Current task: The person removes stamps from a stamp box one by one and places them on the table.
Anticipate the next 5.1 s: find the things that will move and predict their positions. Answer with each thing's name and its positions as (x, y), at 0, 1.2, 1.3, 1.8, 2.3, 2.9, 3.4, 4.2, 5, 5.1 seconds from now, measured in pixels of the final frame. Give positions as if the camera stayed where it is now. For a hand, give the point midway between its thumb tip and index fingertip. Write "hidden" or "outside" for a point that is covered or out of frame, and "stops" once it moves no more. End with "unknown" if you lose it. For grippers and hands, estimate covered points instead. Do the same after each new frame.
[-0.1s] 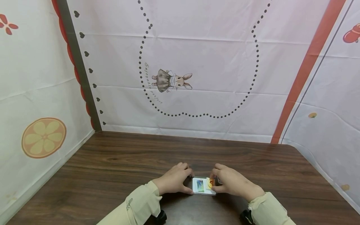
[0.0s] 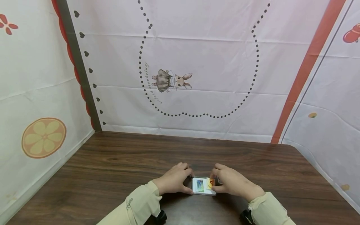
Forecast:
orange and yellow stamp: (210, 184) (214, 182) (214, 182) (215, 182) (220, 183) (222, 185) (223, 185) (225, 190) stops
right hand: (210, 185) (214, 183) (214, 184) (215, 183) (219, 185) (221, 187) (222, 188) (224, 192) stops

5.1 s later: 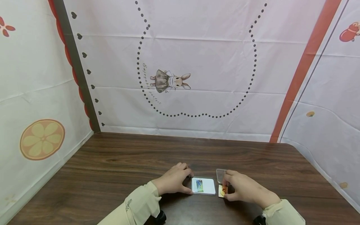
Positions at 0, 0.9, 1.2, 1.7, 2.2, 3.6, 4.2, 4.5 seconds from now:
right hand: (223, 194) (224, 194) (223, 194) (221, 188) (222, 184) (219, 182) (217, 183) (215, 184)

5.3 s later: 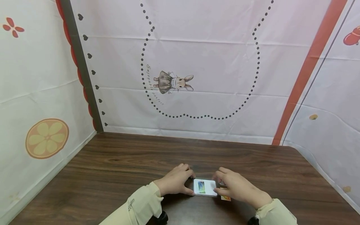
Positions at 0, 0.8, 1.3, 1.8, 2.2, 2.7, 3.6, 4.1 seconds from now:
right hand: (211, 187) (206, 189) (201, 190) (200, 191) (199, 190) (199, 191) (200, 191) (202, 190)

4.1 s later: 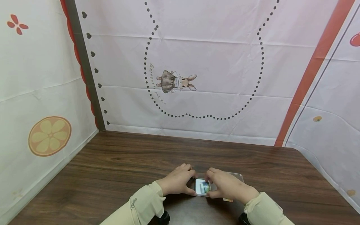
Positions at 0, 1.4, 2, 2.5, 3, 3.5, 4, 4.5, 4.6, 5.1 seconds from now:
blue and green stamp: (206, 187) (214, 186) (217, 187) (219, 187) (221, 187) (225, 188) (226, 188) (227, 187) (228, 187) (231, 186)
right hand: (204, 191) (213, 189) (215, 188) (217, 189) (219, 190) (223, 190) (224, 190) (225, 189) (225, 189) (229, 187)

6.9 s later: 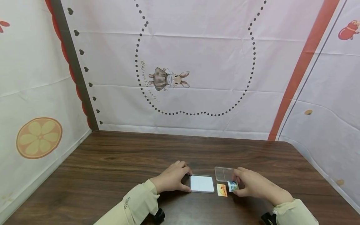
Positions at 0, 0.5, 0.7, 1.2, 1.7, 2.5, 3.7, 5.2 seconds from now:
blue and green stamp: (233, 186) (234, 188) (234, 190) (234, 191) (234, 191) (233, 189) (233, 194) (234, 194)
right hand: (231, 189) (232, 191) (233, 192) (234, 193) (233, 194) (232, 194) (230, 192) (232, 177)

